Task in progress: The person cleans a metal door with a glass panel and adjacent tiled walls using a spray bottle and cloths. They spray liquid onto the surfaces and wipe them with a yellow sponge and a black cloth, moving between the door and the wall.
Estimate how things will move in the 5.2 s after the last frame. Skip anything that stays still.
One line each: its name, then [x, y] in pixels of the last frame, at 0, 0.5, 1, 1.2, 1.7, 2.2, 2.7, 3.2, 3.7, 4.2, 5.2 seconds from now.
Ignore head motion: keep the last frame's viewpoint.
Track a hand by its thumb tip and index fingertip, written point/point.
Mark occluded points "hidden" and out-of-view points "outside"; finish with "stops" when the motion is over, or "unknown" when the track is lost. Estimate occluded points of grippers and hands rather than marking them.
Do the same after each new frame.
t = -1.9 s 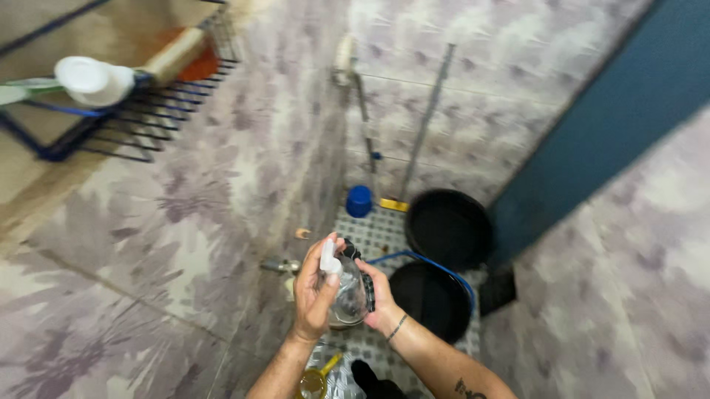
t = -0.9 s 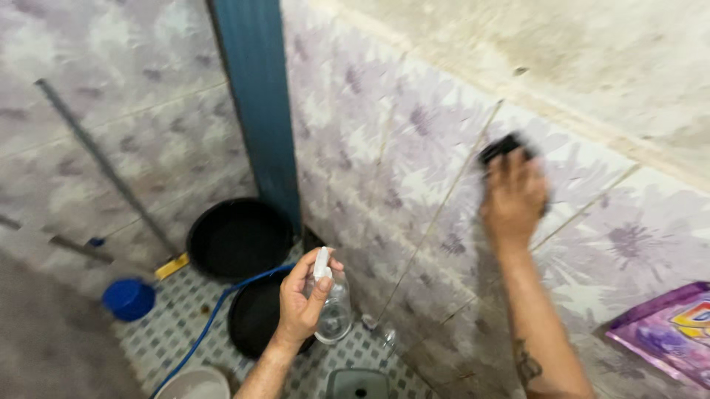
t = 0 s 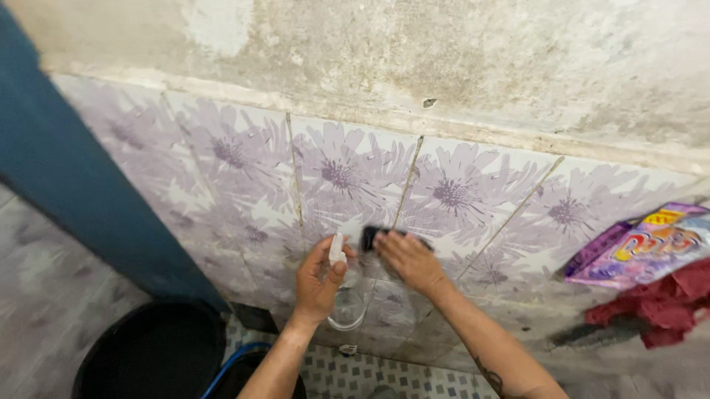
clear plastic spray bottle: [345, 292] [336, 283] [375, 287] [395, 289] [452, 304] [474, 310] [460, 314] [440, 321] [411, 323] [356, 318] [270, 318]
black cloth: [388, 238] [460, 155] [418, 239] [525, 190] [521, 211] [496, 256] [540, 189] [439, 269] [473, 143] [389, 262] [328, 238]
left hand: [345, 264]/[346, 239] [337, 256]/[345, 235] [375, 260]/[379, 236] [394, 265]/[396, 240] [455, 278]/[452, 251] [476, 285]/[471, 259] [459, 287]/[456, 264] [434, 294]/[430, 270] [400, 294]/[399, 271] [344, 293]/[345, 269] [256, 288]/[265, 265]
right hand: [392, 253]/[376, 239] [449, 188]/[448, 167] [433, 253]/[415, 239] [502, 222]/[504, 199] [511, 229]/[519, 209] [475, 268]/[492, 255] [515, 218]/[531, 195] [432, 286]/[422, 270] [469, 185]/[461, 163] [393, 283]/[372, 268] [340, 245]/[316, 233]

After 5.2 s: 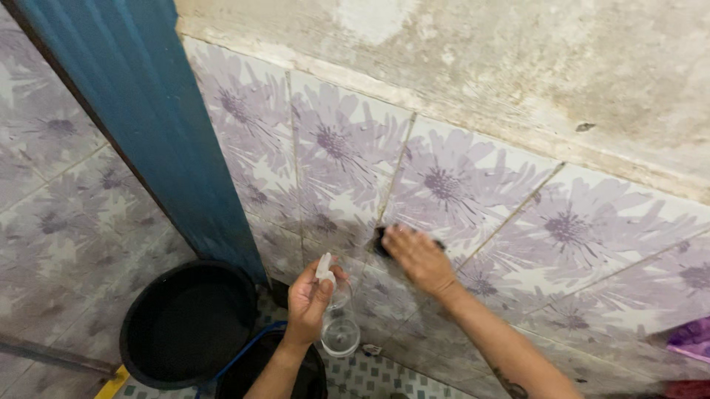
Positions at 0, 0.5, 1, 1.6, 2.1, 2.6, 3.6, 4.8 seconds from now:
clear plastic spray bottle: [337, 313] [324, 298] [303, 305] [276, 307] [245, 322] [216, 271] [232, 228] [313, 276]
black cloth: [397, 239] [392, 153] [365, 249] [347, 119] [316, 209] [260, 128] [246, 59] [442, 172]
left hand: [329, 280]/[337, 257] [316, 268]/[327, 251] [294, 275]/[303, 253] [262, 278]/[272, 255] [222, 287]/[234, 267] [205, 243]/[206, 223] [227, 198]/[237, 182] [310, 247]/[325, 227]
right hand: [407, 249]/[387, 232] [376, 169]/[366, 144] [360, 269]/[343, 252] [340, 143]/[320, 121] [314, 221]/[294, 206] [245, 149]/[229, 131] [255, 90]/[230, 63] [444, 193]/[437, 171]

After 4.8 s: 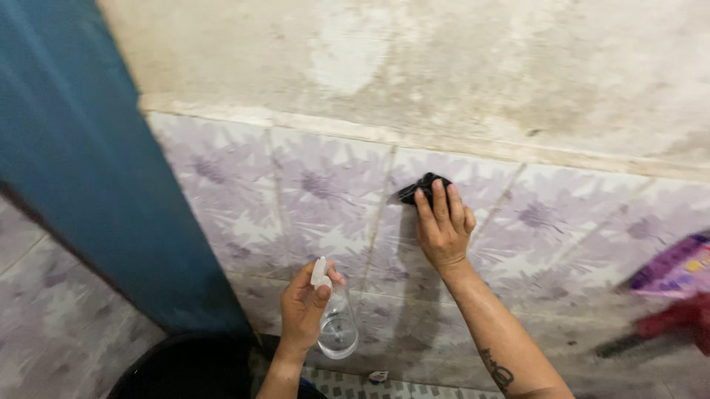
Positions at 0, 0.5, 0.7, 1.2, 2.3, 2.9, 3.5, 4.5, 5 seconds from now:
clear plastic spray bottle: [335, 316] [424, 304] [476, 300] [542, 304] [546, 339] [566, 341] [554, 335] [506, 322] [446, 319]
black cloth: [425, 188] [572, 202] [624, 201] [561, 225] [555, 239] [598, 215] [563, 234] [594, 227] [606, 228]
left hand: [326, 288]/[332, 264] [423, 279]/[421, 257] [476, 276]/[470, 252] [542, 284]/[525, 260] [539, 314]/[514, 290] [561, 313]/[541, 289] [548, 308]/[529, 284] [502, 295]/[491, 275] [450, 290]/[448, 270]
right hand: [430, 207]/[421, 189] [558, 217]/[575, 198] [610, 218]/[640, 196] [553, 239]/[559, 225] [551, 251]/[548, 238] [588, 233]/[599, 213] [558, 251]/[557, 236] [580, 245]/[589, 226] [589, 244]/[610, 223]

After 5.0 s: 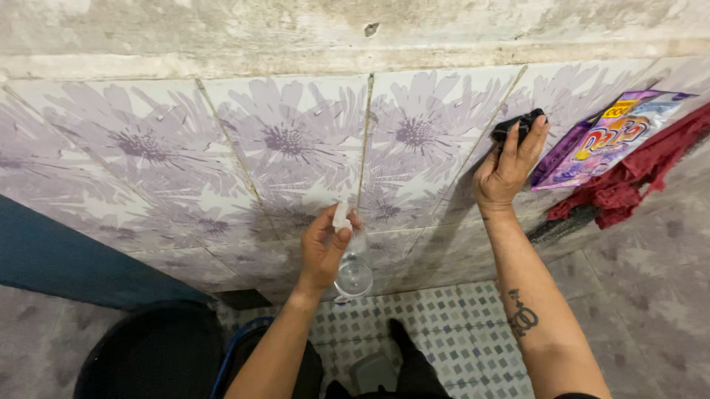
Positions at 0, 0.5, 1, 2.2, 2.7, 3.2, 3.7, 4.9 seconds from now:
clear plastic spray bottle: [352, 258] [315, 275] [367, 275] [385, 273] [402, 256] [392, 209] [396, 212] [391, 215]
black cloth: [517, 126] [513, 126] [432, 170] [455, 187] [474, 156] [438, 142] [446, 147] [448, 129]
left hand: [350, 229]/[353, 207] [309, 247]/[315, 224] [378, 242]/[378, 237] [402, 250]/[401, 244] [413, 240]/[413, 229] [402, 196]/[401, 184] [400, 192]/[401, 180] [396, 194]/[396, 182]
right hand: [503, 147]/[518, 121] [493, 146]/[512, 124] [432, 188]/[427, 170] [447, 201]/[454, 184] [470, 177]/[475, 161] [439, 160]/[435, 146] [442, 164]/[448, 149] [442, 148]/[451, 132]

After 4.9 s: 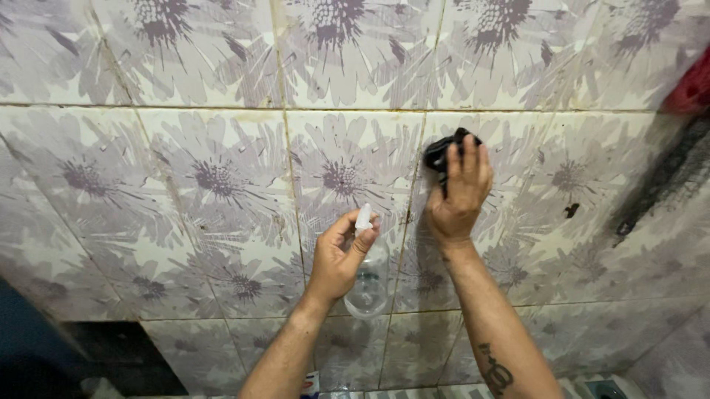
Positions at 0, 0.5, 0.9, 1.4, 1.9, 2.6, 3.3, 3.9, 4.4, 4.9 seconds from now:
clear plastic spray bottle: [366, 269] [326, 278] [269, 264] [250, 267] [256, 257] [272, 272] [300, 254] [332, 262] [319, 263] [289, 249]
black cloth: [448, 152] [413, 171] [331, 191] [299, 105] [257, 37] [357, 252] [438, 35] [424, 216] [407, 173] [359, 51]
left hand: [373, 233]/[376, 218] [322, 236]/[329, 220] [268, 227]/[273, 205] [252, 224]/[260, 207] [256, 216]/[263, 199] [274, 231]/[281, 207] [295, 213]/[304, 198] [330, 225]/[337, 209] [310, 224]/[321, 206] [282, 211]/[289, 193]
right hand: [443, 183]/[451, 151] [421, 186]/[413, 158] [320, 220]/[302, 202] [331, 99]/[288, 96] [291, 59]/[257, 34] [350, 277]/[322, 270] [449, 50]/[441, 0] [416, 239]/[404, 221] [429, 171]/[409, 162] [381, 77]/[365, 45]

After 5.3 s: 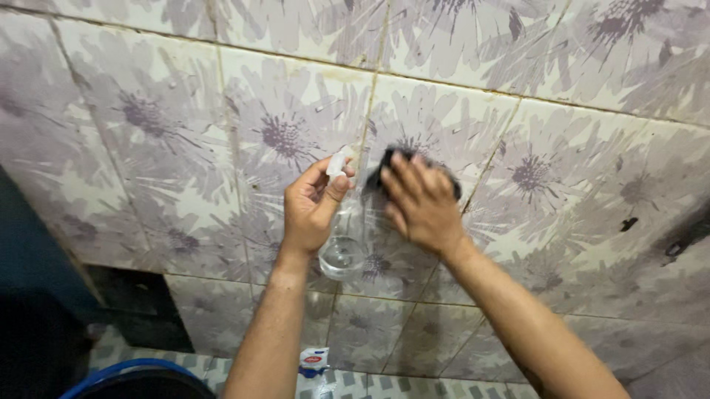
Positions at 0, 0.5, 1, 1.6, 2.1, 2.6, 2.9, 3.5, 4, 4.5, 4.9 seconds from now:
clear plastic spray bottle: [345, 222] [306, 222] [231, 208] [251, 227] [405, 266] [432, 258] [446, 249] [528, 239] [433, 272] [394, 283] [425, 264]
black cloth: [413, 170] [406, 113] [397, 35] [327, 207] [441, 194] [453, 186] [452, 185] [456, 193] [277, 151] [269, 195] [363, 148]
left hand: [343, 178]/[346, 159] [308, 175]/[309, 156] [217, 158]/[219, 140] [245, 172]/[245, 150] [419, 226]/[419, 198] [439, 219]/[435, 193] [453, 230]/[445, 197] [458, 231]/[459, 191] [291, 190]/[288, 147] [297, 215]/[271, 181] [378, 180]/[397, 152]

